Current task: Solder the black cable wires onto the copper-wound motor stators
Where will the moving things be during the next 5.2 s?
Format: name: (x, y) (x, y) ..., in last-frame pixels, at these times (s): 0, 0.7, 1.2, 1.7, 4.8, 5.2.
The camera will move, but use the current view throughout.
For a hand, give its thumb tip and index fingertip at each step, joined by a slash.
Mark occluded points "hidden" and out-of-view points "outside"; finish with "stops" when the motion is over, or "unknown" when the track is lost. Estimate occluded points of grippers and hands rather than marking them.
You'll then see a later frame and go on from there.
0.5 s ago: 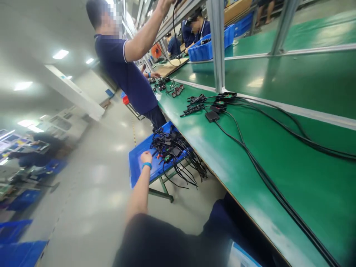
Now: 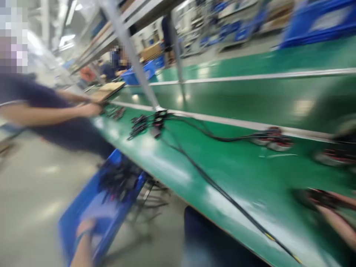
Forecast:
copper-wound motor stator: hidden (327, 203) (327, 203) (336, 204) (325, 199) (325, 199)
thin silver solder wire: hidden (319, 165) (325, 165) (331, 165) hidden hidden

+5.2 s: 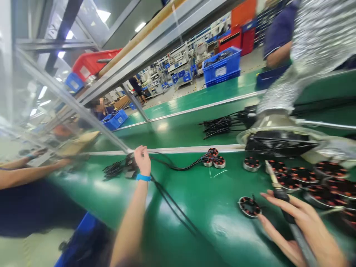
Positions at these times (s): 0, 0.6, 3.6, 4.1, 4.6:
soldering iron: (290, 219) (298, 219) (308, 236) (288, 229) (279, 223)
bunch of black cables: (89, 248) hidden (139, 198) (167, 242) (177, 243)
left hand: (145, 148)/(147, 147) (220, 132)/(214, 120) (149, 188)/(151, 186) outside/(178, 254) (221, 240)/(218, 235)
right hand: (264, 212)/(266, 194) (277, 216)/(275, 200) (276, 217)/(278, 202) (258, 220)/(263, 201) (254, 217)/(255, 196)

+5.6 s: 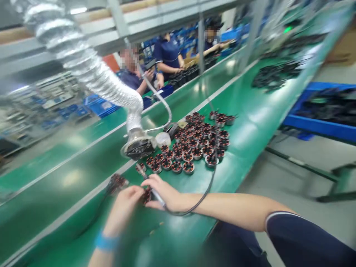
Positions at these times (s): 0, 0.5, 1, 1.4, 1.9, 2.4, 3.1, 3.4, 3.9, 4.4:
soldering iron: (154, 193) (152, 191) (155, 192) (153, 189) (144, 199) (142, 195) (144, 202) (141, 201) (143, 201) (147, 198)
copper-wound motor stator: (146, 196) (147, 195) (147, 193) (144, 195) (133, 207) (133, 205) (135, 203) (137, 202) stops
thin silver solder wire: hidden hidden hidden (96, 184) (91, 181) (89, 178) (87, 185) (90, 182) (96, 182) (88, 185)
right hand: (148, 207)/(143, 185) (147, 208)/(142, 187) (149, 206)/(143, 186) (146, 200)/(138, 185) (136, 203)/(127, 197) (129, 201)/(127, 192) (130, 205)/(130, 197) (131, 205)/(127, 198) (135, 205)/(127, 200) (138, 195)/(131, 193)

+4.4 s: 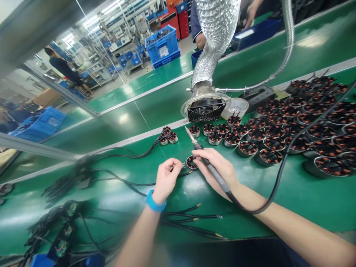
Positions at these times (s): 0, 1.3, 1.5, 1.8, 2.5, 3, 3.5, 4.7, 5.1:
soldering iron: (210, 168) (225, 168) (208, 161) (205, 162) (198, 163) (197, 167) (233, 167) (230, 170) (222, 170)
copper-wound motor stator: (192, 162) (192, 162) (192, 162) (193, 161) (185, 168) stops
right hand: (198, 160)/(192, 155) (208, 158)/(201, 159) (196, 162)/(193, 147) (192, 166)/(189, 147) (190, 160)/(181, 151) (191, 165)/(182, 156) (212, 158)/(207, 163) (210, 160)/(205, 164) (204, 160)/(198, 161)

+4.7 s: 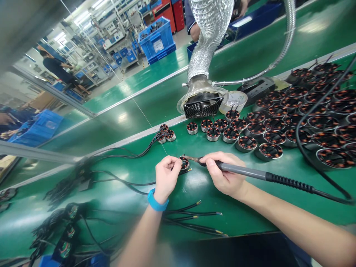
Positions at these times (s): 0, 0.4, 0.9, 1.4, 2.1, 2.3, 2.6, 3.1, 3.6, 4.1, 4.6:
soldering iron: (228, 168) (219, 168) (196, 164) (195, 164) (194, 165) (203, 161) (226, 168) (225, 164) (225, 163) (228, 162) (198, 161)
thin silver solder wire: (151, 128) (151, 128) (153, 128) (160, 123) (143, 129) stops
right hand: (207, 158)/(202, 163) (201, 158)/(195, 159) (188, 161)/(178, 153) (189, 160)/(179, 154) (186, 162)/(176, 155) (191, 156)/(185, 150) (205, 158)/(200, 164) (204, 157)/(199, 162) (204, 156)/(198, 161) (207, 154)/(200, 158) (189, 166)/(183, 150)

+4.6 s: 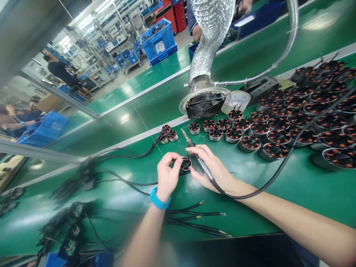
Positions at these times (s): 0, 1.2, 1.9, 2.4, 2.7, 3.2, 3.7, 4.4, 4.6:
soldering iron: (200, 161) (198, 156) (199, 155) (202, 154) (200, 155) (196, 159) (195, 160) (196, 158) (198, 156)
copper-wound motor stator: (186, 164) (193, 157) stops
thin silver solder wire: (147, 129) (146, 122) (155, 131) (161, 137) (166, 116) (167, 112) (160, 118) (159, 143) (160, 142)
left hand: (182, 157)/(184, 161) (184, 153)/(183, 155) (191, 161)/(186, 162) (192, 159)/(185, 156) (186, 158)/(186, 158) (182, 160)/(181, 165) (180, 164)/(182, 161) (193, 166)/(182, 162) (192, 161)/(184, 162)
right hand: (192, 166)/(186, 150) (197, 160)/(185, 150) stops

